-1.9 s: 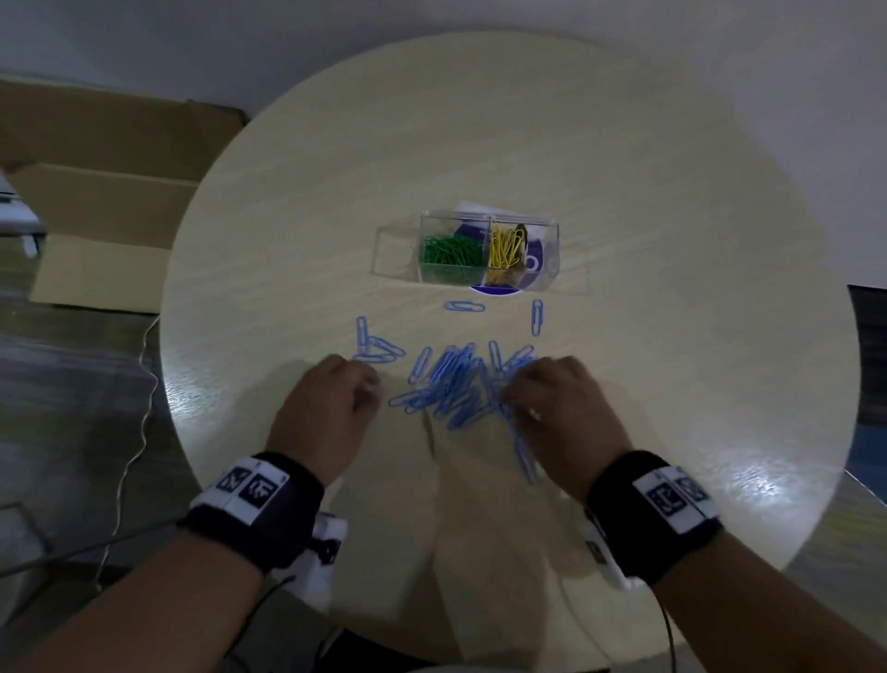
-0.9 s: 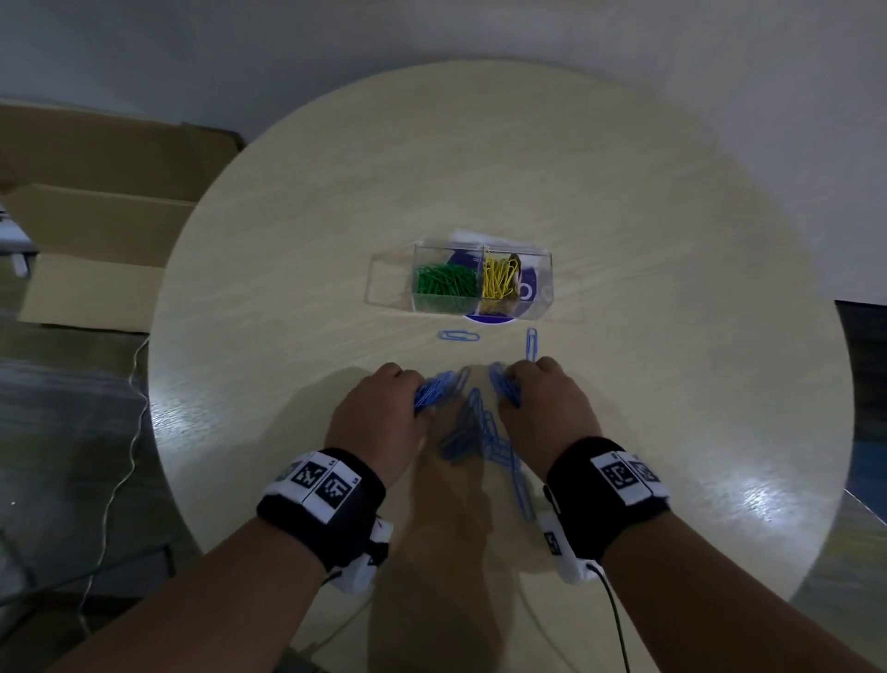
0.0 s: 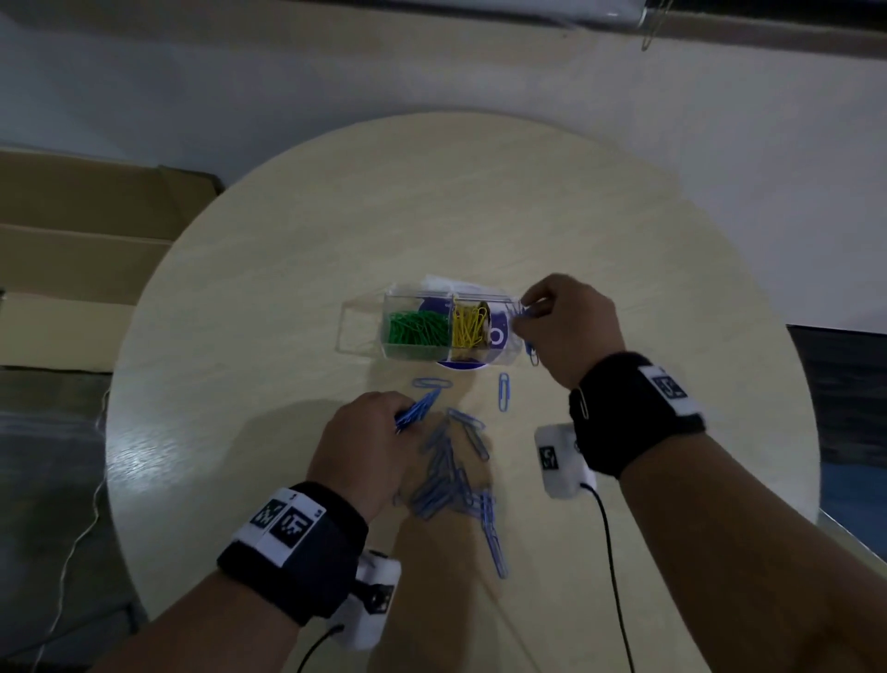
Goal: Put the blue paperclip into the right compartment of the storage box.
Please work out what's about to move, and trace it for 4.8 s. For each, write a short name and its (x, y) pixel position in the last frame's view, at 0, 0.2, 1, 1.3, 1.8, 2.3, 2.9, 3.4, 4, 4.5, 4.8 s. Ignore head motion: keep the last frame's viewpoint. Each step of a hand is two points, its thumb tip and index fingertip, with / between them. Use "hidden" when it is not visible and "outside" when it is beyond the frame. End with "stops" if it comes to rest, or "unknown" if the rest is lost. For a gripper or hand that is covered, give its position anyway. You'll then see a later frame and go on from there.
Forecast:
small bunch of blue paperclips: (527, 316) (500, 332) (500, 332) hidden hidden hidden hidden hidden hidden hidden hidden
large bunch of blue paperclips: (419, 408) (429, 391) (482, 345) (501, 329) hidden hidden hidden hidden hidden hidden hidden
blue paperclip: (503, 391) (503, 391) (503, 391) (503, 391) (503, 391) (517, 475) hidden hidden hidden hidden hidden
bunch of blue paperclips: hidden hidden hidden (440, 463) (440, 463) (436, 464) (457, 401) (475, 344) hidden hidden hidden
bunch of blue paperclips: (484, 511) (484, 511) (484, 511) (484, 511) (484, 511) (484, 511) (506, 480) (526, 452) (530, 312) (499, 330) hidden
left hand: (422, 415)/(425, 412) (438, 399)/(438, 394) (479, 302)/(489, 310) (416, 435)/(417, 430) (386, 477)/(371, 470) (427, 436)/(429, 429) (428, 454)/(423, 438) (482, 354)/(483, 348) (434, 320)/(442, 318) (380, 445)/(373, 443) (365, 521)/(368, 512)
right hand: (518, 323)/(524, 311) (501, 304)/(514, 302) (569, 347)/(568, 350) (509, 356)/(506, 339) (510, 373)/(528, 371) (529, 496)/(530, 483) (487, 532)/(476, 519) (533, 472)/(529, 460) (531, 316)/(539, 307) (505, 318)/(521, 314) (474, 457)/(476, 426)

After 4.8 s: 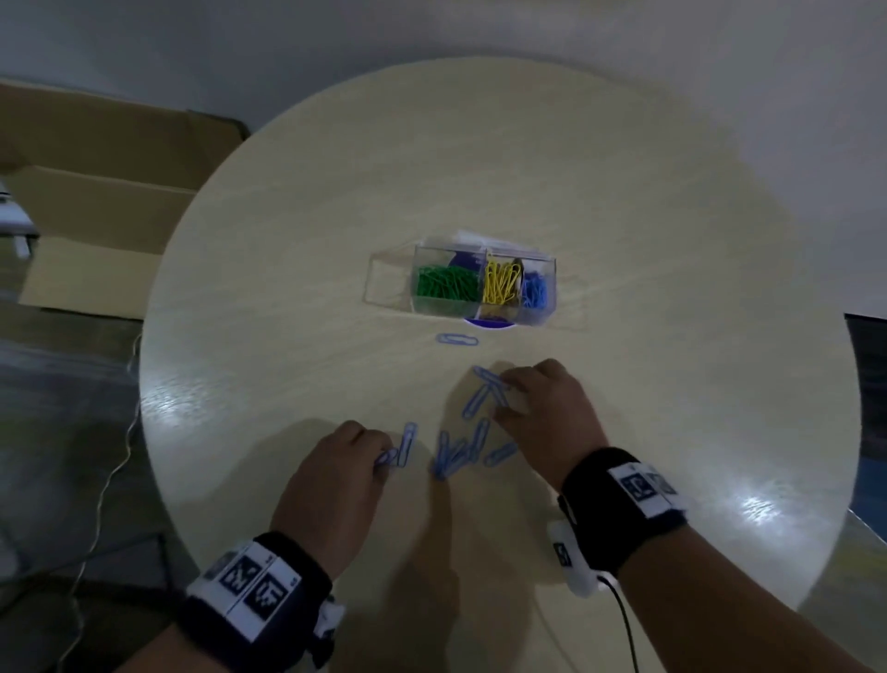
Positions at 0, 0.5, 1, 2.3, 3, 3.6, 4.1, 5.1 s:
few blue paperclips: (399, 448) (407, 436) (420, 444) hidden (444, 425) (387, 424) (390, 423) hidden
few blue paperclips: (492, 383) (508, 423) (501, 470) (542, 278) hidden hidden hidden hidden
small bunch of blue paperclips: (455, 454) (455, 454) (455, 454) (455, 454) (455, 454) (450, 443) (463, 473) (586, 335)
left hand: (387, 469)/(390, 461) (404, 443)/(403, 443) (412, 456)/(411, 454) (441, 336)/(445, 338) (435, 418)/(448, 412) (382, 440)/(384, 422) (386, 432)/(387, 422) (527, 257)/(529, 254)
right hand: (498, 416)/(502, 386) (524, 441)/(511, 418) (520, 490)/(512, 476) (545, 267)/(555, 255) (531, 486)/(523, 471) (436, 459)/(460, 433) (475, 472)/(471, 464) (571, 345)/(574, 339)

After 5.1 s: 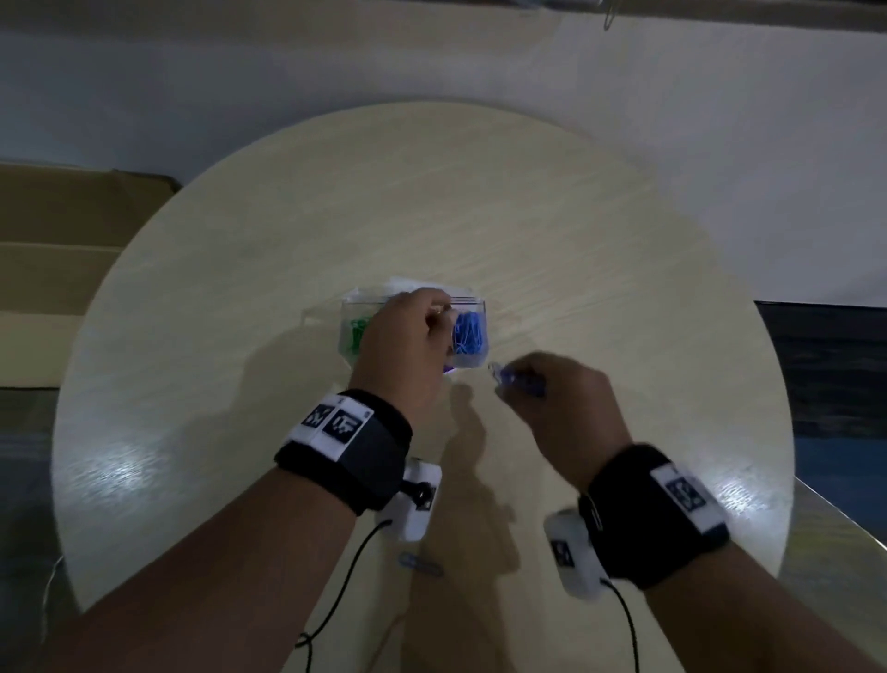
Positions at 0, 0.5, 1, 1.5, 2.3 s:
small bunch of blue paperclips: (516, 379) (467, 333) hidden hidden hidden
left hand: (448, 309)/(451, 303) (434, 586)/(427, 577) (437, 392)/(446, 383) (397, 278)/(396, 278) (338, 293)/(354, 308)
right hand: (502, 391)/(504, 384) (490, 317)/(492, 322) (513, 367)/(508, 358) (504, 351)/(510, 343) (478, 296)/(480, 328)

